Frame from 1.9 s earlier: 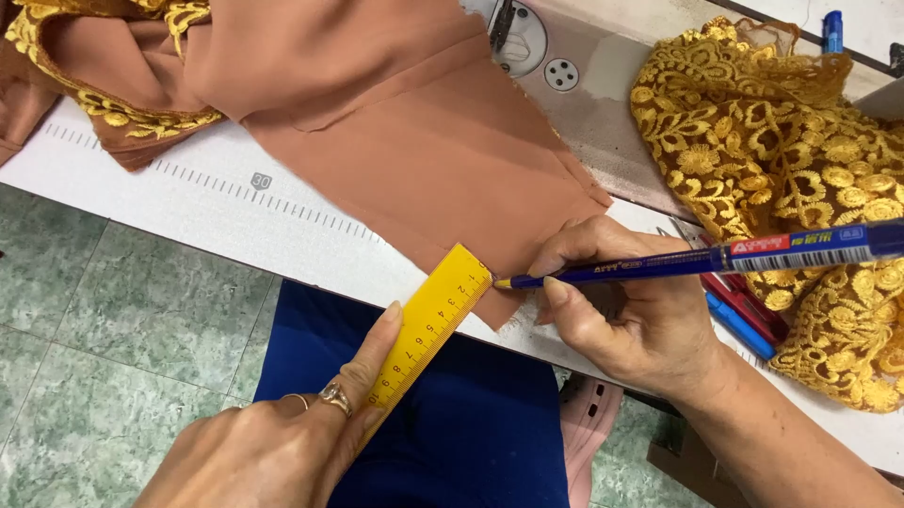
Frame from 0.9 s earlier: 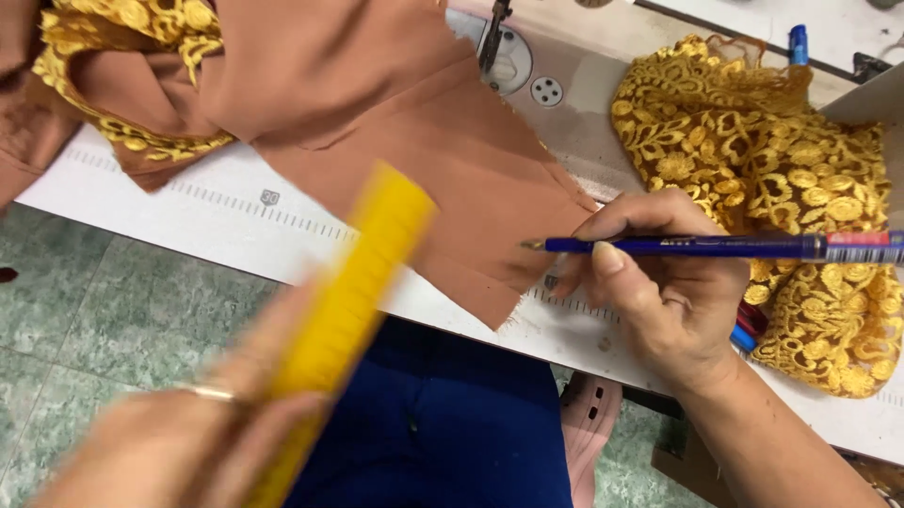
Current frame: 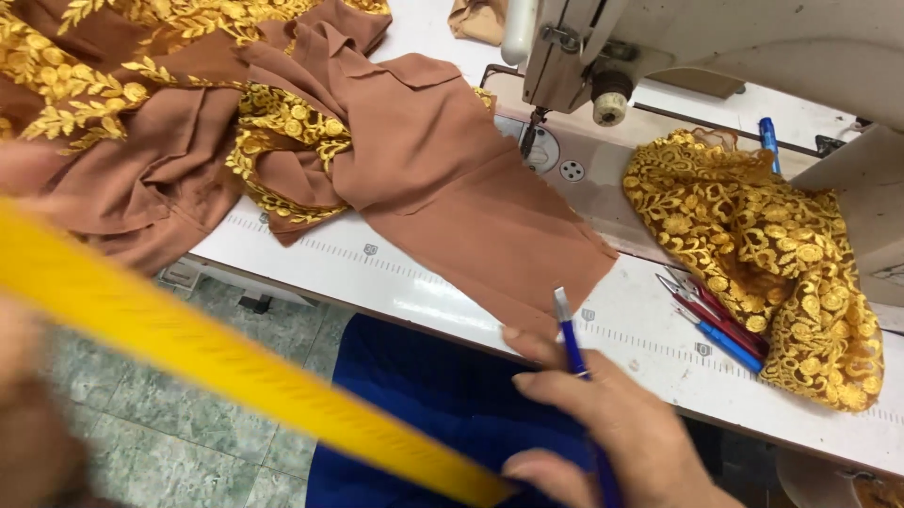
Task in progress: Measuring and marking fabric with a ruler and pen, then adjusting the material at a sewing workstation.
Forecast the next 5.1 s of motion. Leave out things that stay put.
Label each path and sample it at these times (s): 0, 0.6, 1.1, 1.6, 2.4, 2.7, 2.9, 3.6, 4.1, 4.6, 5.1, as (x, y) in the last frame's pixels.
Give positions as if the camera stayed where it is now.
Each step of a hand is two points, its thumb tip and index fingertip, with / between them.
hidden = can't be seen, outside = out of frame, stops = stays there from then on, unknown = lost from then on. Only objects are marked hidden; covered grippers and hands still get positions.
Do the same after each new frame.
yellow ruler: (247, 370) (425, 339) (586, 410) (659, 434) (636, 399) (633, 393) (633, 395) (627, 387) (621, 382) (632, 385) (649, 385)
dark blue pen: (589, 409) (562, 421) (663, 440) (801, 469) (776, 450) (774, 445) (775, 448) (762, 437) (757, 434) (763, 461) (772, 485)
left hand: outside/(29, 120) (335, 278)/(342, 260) (436, 333)/(447, 315) (417, 293)/(425, 281) (434, 301)/(438, 283) (434, 300)/(434, 278) (434, 301)/(425, 278) (423, 297)/(432, 273) stops
right hand: (510, 465)/(523, 382) (514, 444)/(515, 407) (604, 458)/(605, 439) outside/(732, 477) (718, 492)/(710, 451) (719, 492)/(710, 446) (719, 495)/(711, 448) (702, 469)/(701, 444) (694, 466)/(698, 437) (677, 467)/(700, 418) (695, 454)/(712, 419)

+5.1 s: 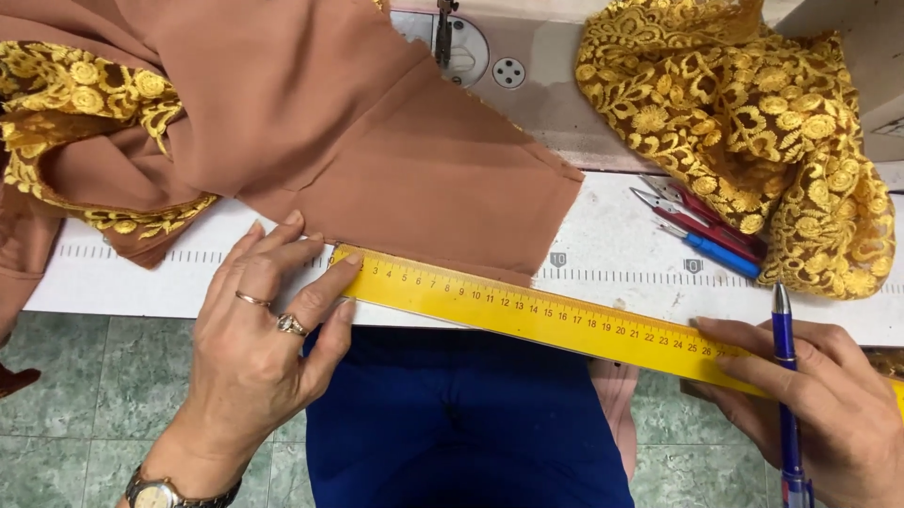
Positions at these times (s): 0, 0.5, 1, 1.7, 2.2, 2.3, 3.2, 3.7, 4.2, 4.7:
yellow ruler: (643, 343) (644, 342) (642, 341) (632, 341) (619, 333) (622, 332) (625, 331) (625, 339) (641, 346) (642, 345)
dark blue pen: (788, 416) (789, 413) (782, 413) (779, 394) (776, 325) (777, 325) (788, 319) (780, 382) (776, 415) (777, 413)
left hand: (346, 294)/(352, 260) (345, 291)/(353, 260) (345, 291)/(353, 261) (344, 296)/(355, 262) (347, 295)/(352, 262) (348, 295)/(350, 261) (343, 292)/(353, 260) (350, 303)/(350, 264) (395, 332)/(358, 278) (442, 405)/(453, 297)
right hand: (697, 391)/(715, 353) (698, 389)/(716, 349) (692, 380)/(713, 350) (689, 395)/(712, 353) (706, 384)/(714, 339) (710, 385)/(708, 342) (713, 383)/(721, 335) (688, 388)/(719, 349) (688, 391)/(712, 364) (691, 389)/(717, 369)

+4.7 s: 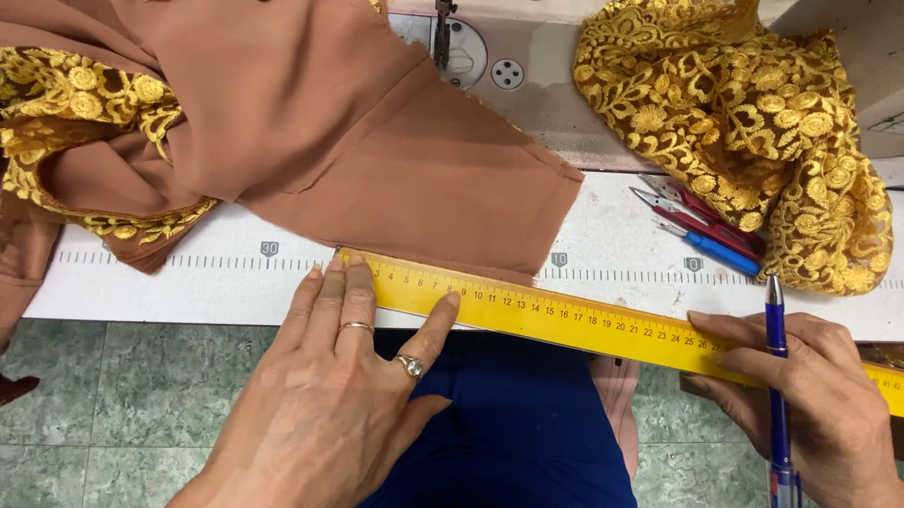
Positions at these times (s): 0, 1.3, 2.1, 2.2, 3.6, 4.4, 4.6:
yellow ruler: (644, 340) (642, 340) (661, 349) (658, 348) (735, 368) (741, 373) (788, 377)
dark blue pen: (778, 405) (788, 405) (494, 227) (487, 225) (549, 238) (559, 245) (629, 216)
left hand: (446, 403)/(456, 294) (465, 401)/(459, 289) stops
right hand: (693, 383)/(718, 362) (694, 389)/(718, 356) (379, 246)/(380, 242) (375, 245)/(376, 243) (427, 256)/(447, 280) (435, 267)/(441, 275) (491, 244)/(492, 255)

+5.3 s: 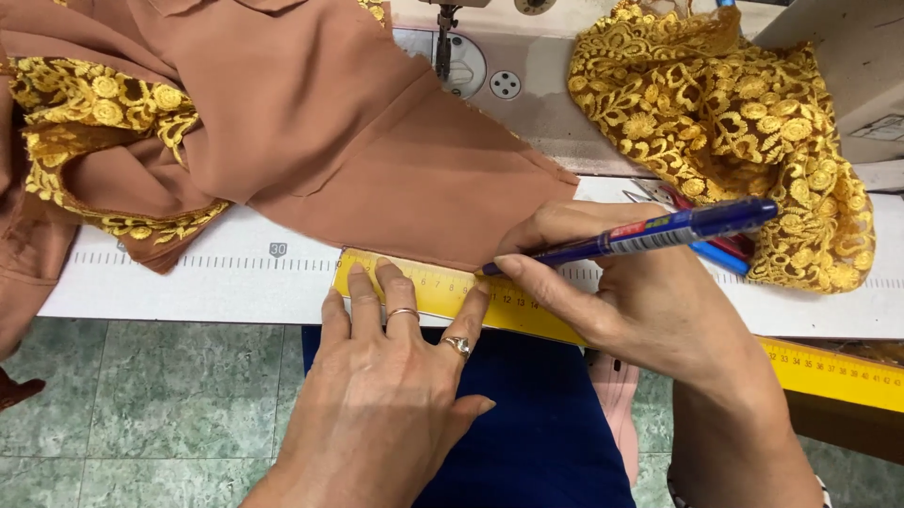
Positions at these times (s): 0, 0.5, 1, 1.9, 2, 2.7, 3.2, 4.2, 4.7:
yellow ruler: (784, 367) (824, 373) (829, 375) (614, 335) (610, 332) (598, 335) (595, 336) (593, 271) (467, 251)
dark blue pen: (629, 238) (678, 232) (684, 233) (732, 344) (727, 333) (718, 332) (714, 337) (761, 332) (599, 344)
brown garment with gold lace: (247, 124) (247, 124) (247, 124) (247, 124) (247, 124) (247, 124) (247, 124) (236, 130) (247, 176)
left hand: (480, 407)/(481, 284) (477, 407)/(485, 283) (475, 403)/(485, 286) (424, 324)/(407, 283) (414, 327)/(398, 284) (392, 329)/(378, 283) (392, 326)/(378, 280) (232, 221)/(240, 155) (319, 294)/(299, 237)
right hand: (503, 263)/(499, 263) (548, 259)/(530, 259) (559, 259)/(549, 262) (689, 378)/(673, 351) (692, 366)/(664, 344) (677, 373)/(658, 350) (680, 360)/(660, 349) (732, 365)/(713, 347) (595, 364)/(564, 297)

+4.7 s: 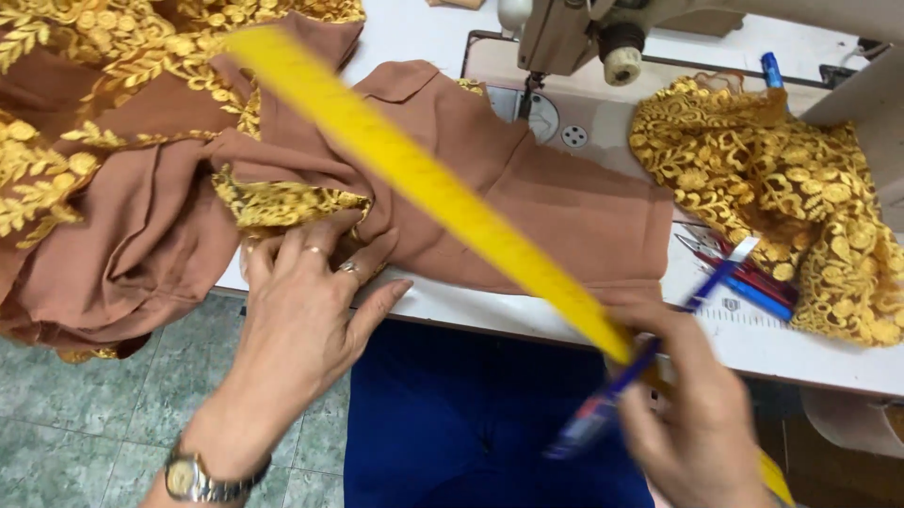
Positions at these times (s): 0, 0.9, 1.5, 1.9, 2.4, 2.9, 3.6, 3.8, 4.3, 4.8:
yellow ruler: (530, 268) (291, 244) (380, 270) (386, 271) (386, 271) (383, 274) stops
dark blue pen: (643, 360) (749, 341) (704, 319) (706, 315) (706, 314) (676, 313) (664, 317) (658, 322) (642, 328) (637, 328)
brown garment with gold lace: (346, 190) (386, 182) stops
left hand: (403, 288)/(391, 241) (209, 274)/(255, 205) (329, 277)/(385, 234) (338, 273)/(390, 235) (339, 272)/(394, 237) (333, 279)/(395, 240) (344, 290)/(400, 247) (346, 292)/(401, 245) (351, 292)/(401, 244) (354, 287)/(400, 247)
right hand: (637, 380)/(613, 315) (728, 299)/(654, 258) (617, 276)/(607, 264) (617, 274)/(608, 268) (611, 281)/(616, 278) (583, 292)/(573, 301) (568, 296)/(561, 299) (559, 299)/(553, 302) (546, 301)/(538, 303) (539, 303)/(528, 302)

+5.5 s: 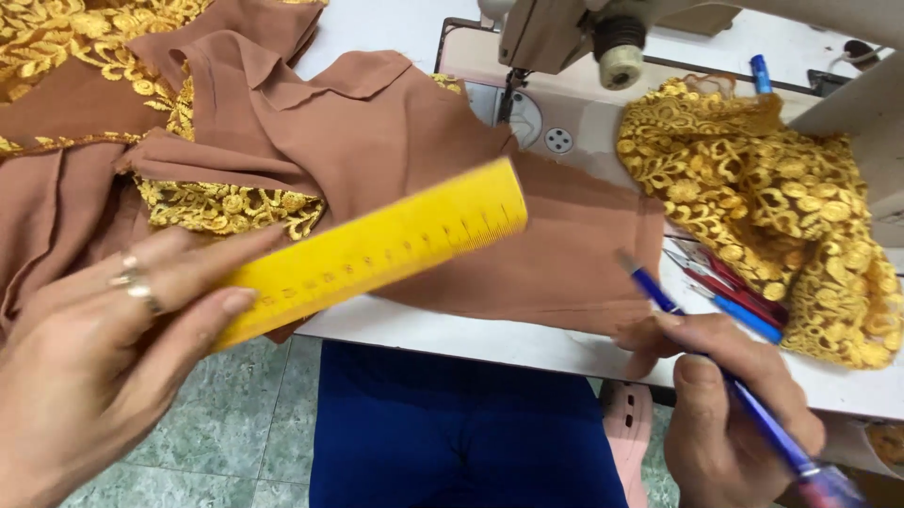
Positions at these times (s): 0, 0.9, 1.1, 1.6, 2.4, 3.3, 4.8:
yellow ruler: (325, 268) (489, 397) (656, 383) (819, 352) (799, 272) (825, 291) (840, 276)
dark blue pen: (742, 395) (720, 501) outside outside (845, 315) (714, 241) (847, 324)
brown garment with gold lace: (332, 176) (332, 176) (332, 176) (343, 213) (365, 197) (321, 209) (452, 221)
gold lace piece: (756, 205) (756, 205) (756, 205) (756, 205) (769, 136) (821, 160) (821, 160)
left hand: (243, 296)/(271, 218) (404, 380)/(379, 380) (526, 423)/(521, 427) (444, 359)/(460, 323) (439, 352)/(453, 320) (410, 331)/(413, 279) (607, 352)/(599, 352)
right hand: (692, 351)/(666, 318) (643, 500)/(670, 435) (777, 499)/(784, 437) (844, 440)/outside (785, 282)/(849, 249) (688, 225)/(678, 192) (735, 324)/(711, 321)

